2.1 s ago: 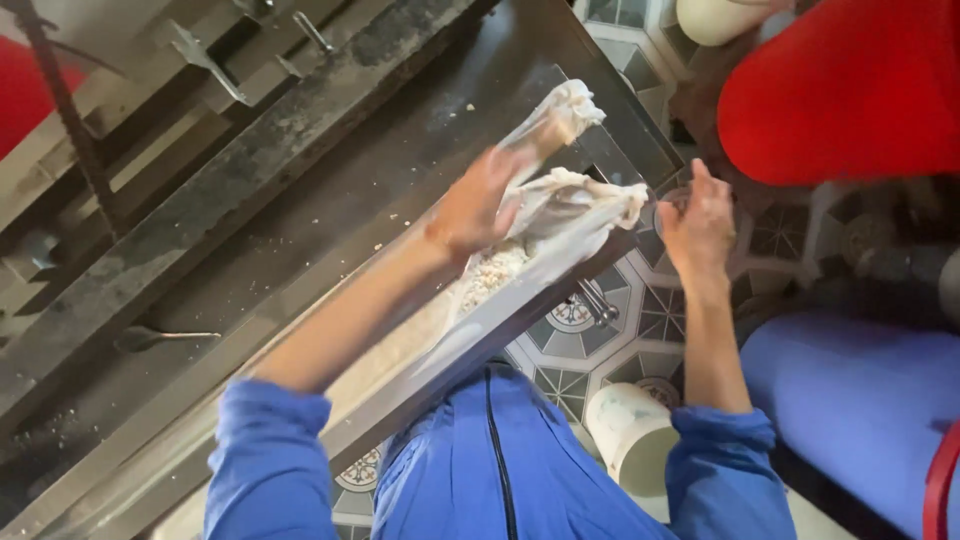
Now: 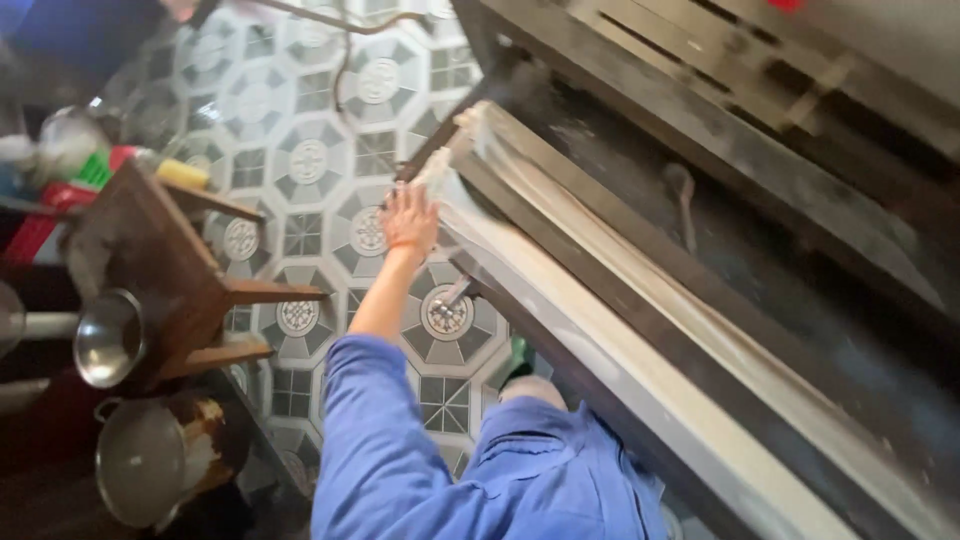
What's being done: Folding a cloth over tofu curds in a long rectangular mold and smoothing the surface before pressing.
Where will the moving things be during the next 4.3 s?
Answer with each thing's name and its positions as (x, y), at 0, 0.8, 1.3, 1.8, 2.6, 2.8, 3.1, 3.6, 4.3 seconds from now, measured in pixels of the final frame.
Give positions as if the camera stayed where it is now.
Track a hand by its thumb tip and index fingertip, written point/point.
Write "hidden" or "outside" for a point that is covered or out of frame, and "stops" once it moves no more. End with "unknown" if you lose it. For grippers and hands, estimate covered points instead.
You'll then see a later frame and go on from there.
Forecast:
white cheesecloth: (638, 368) (607, 334) (606, 335) (611, 346) (603, 350) (614, 360) (650, 379) (686, 469) (700, 491)
left hand: (441, 202)/(422, 186) (385, 147)/(380, 143) (415, 166)/(427, 159) (379, 169)/(377, 173) (546, 257)/(549, 220) (751, 379)/(789, 368) outside outside outside

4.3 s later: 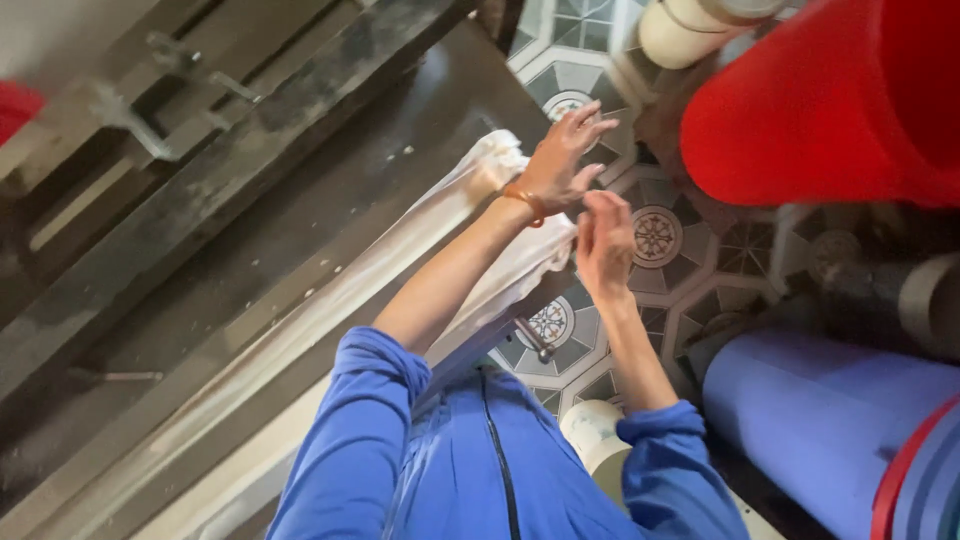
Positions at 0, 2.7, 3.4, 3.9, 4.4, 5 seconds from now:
white cheesecloth: (450, 337) (320, 407) (313, 396) (204, 500) outside outside
left hand: (599, 167)/(618, 121) outside outside outside outside outside

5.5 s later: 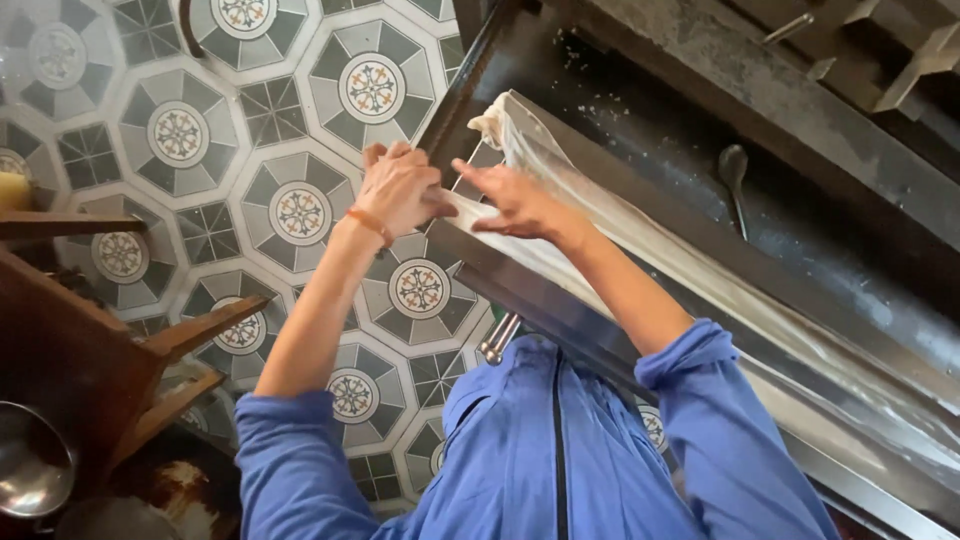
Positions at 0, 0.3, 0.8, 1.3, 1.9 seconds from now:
white cheesecloth: (750, 390) (787, 408) (813, 423) (661, 329) (672, 347)
left hand: (453, 208)/(437, 199) (503, 245)/(467, 212) (546, 254)/(521, 252) (552, 262)/(536, 241) (555, 258)/(554, 255)
right hand: (474, 227)/(454, 184) (481, 234)/(483, 232) (516, 265)/(519, 258) (521, 253)/(526, 215) (670, 291)/(666, 274)

